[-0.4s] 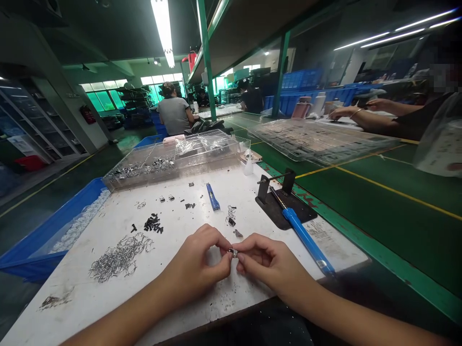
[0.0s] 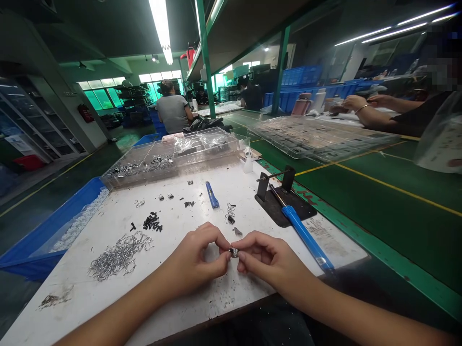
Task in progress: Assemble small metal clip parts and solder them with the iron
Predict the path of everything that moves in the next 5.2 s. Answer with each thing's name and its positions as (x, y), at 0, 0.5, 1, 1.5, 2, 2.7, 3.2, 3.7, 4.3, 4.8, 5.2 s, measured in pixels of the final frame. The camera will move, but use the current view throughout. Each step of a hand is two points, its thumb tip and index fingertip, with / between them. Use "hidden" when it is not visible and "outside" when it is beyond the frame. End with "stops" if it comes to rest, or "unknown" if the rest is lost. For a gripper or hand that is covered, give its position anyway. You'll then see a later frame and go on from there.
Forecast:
small black and silver metal clip: (234, 253) (234, 256) (236, 260) (232, 259) (233, 259) (237, 270) (234, 265) stops
left hand: (226, 255)/(228, 256) (225, 261)/(223, 262) (226, 266)/(225, 266) (227, 265)/(223, 276) (229, 266)/(218, 275) (228, 279)/(221, 284) (231, 263)/(228, 283) (232, 251)/(230, 290) (233, 257)/(229, 284) (227, 268)/(230, 273) (224, 267)/(227, 276)
right hand: (238, 254)/(232, 249) (236, 261)/(235, 257) (237, 266)/(241, 261) (239, 262)/(236, 257) (238, 263)/(235, 254) (245, 282)/(246, 272) (236, 274)/(233, 260) (237, 266)/(233, 258) (236, 271)/(232, 257) (237, 268)/(233, 257) (236, 267)/(234, 262)

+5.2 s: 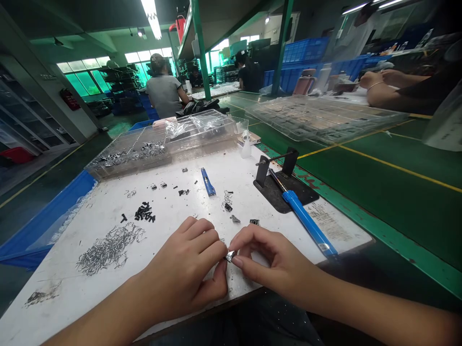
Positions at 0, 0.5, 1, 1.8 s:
small black and silver metal clip: (230, 256) (234, 263) (236, 263) (233, 250)
left hand: (221, 259)/(224, 268) (225, 265)/(223, 277) (227, 269)/(227, 281) (229, 258)/(232, 248)
right hand: (234, 259)/(232, 253) (242, 271)/(245, 264) (243, 276)/(250, 267) (235, 248)/(241, 248)

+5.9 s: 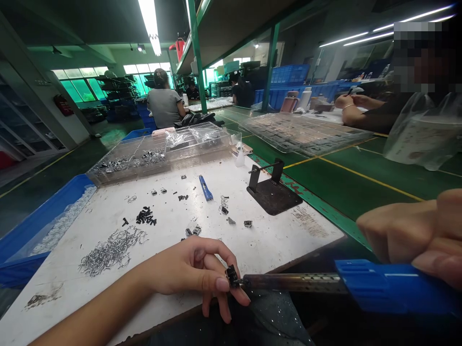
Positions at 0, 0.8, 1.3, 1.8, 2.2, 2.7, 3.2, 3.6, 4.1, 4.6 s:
small black and silver metal clip: (232, 275) (232, 275) (231, 273) (231, 269) (229, 263) (229, 251) (246, 266) (244, 260) (244, 260) (237, 253)
blue-handled soldering iron: hidden hidden hidden (350, 219) (291, 210) (285, 209) stops
left hand: (228, 284)/(234, 277) (229, 283)/(233, 275) (228, 284)/(234, 277) (228, 277)/(234, 271) (229, 271)/(231, 262) (226, 260)/(232, 250) (243, 293)/(243, 261) (126, 231)/(131, 230) (123, 230)/(128, 233) unknown

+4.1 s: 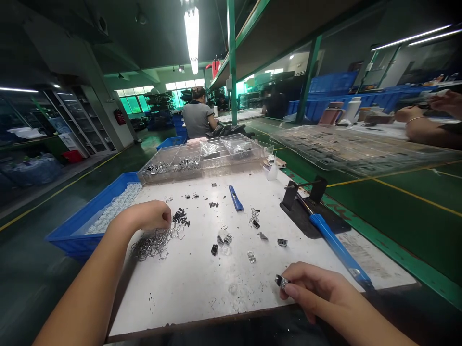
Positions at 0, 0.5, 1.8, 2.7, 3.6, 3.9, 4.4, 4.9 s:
small black and silver metal clip: (281, 282) (274, 272) (274, 273) (277, 272) (283, 273) (279, 270) (275, 264) (276, 261)
right hand: (283, 284)/(279, 289) (277, 272)/(270, 277) (278, 274)/(275, 284) (281, 271)/(280, 283) (282, 264)/(281, 284) (280, 275)/(278, 282) (277, 268)/(273, 270) (283, 264)/(270, 264)

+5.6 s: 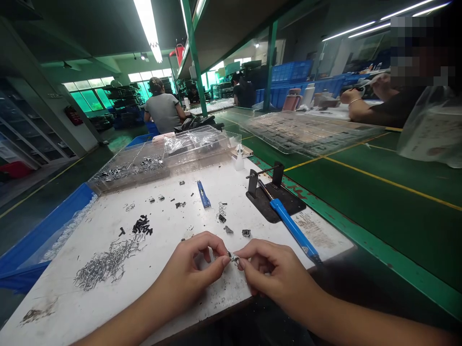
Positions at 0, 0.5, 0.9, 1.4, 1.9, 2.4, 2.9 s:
right hand: (238, 262)/(236, 266) (243, 268)/(242, 272) (246, 268)/(245, 273) (245, 268)/(241, 270) (244, 268)/(240, 271) (242, 270)/(240, 272) (238, 265)/(241, 266)

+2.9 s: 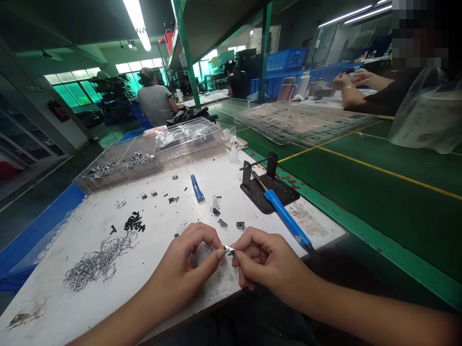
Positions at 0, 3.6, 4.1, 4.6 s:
small black and silver metal clip: (229, 251) (191, 227) (190, 226) (184, 220)
blue-handled soldering iron: (279, 208) hidden hidden (287, 224)
left hand: (222, 249)/(222, 255) (189, 233)/(197, 225) (188, 228)/(198, 224) (181, 222)/(191, 221)

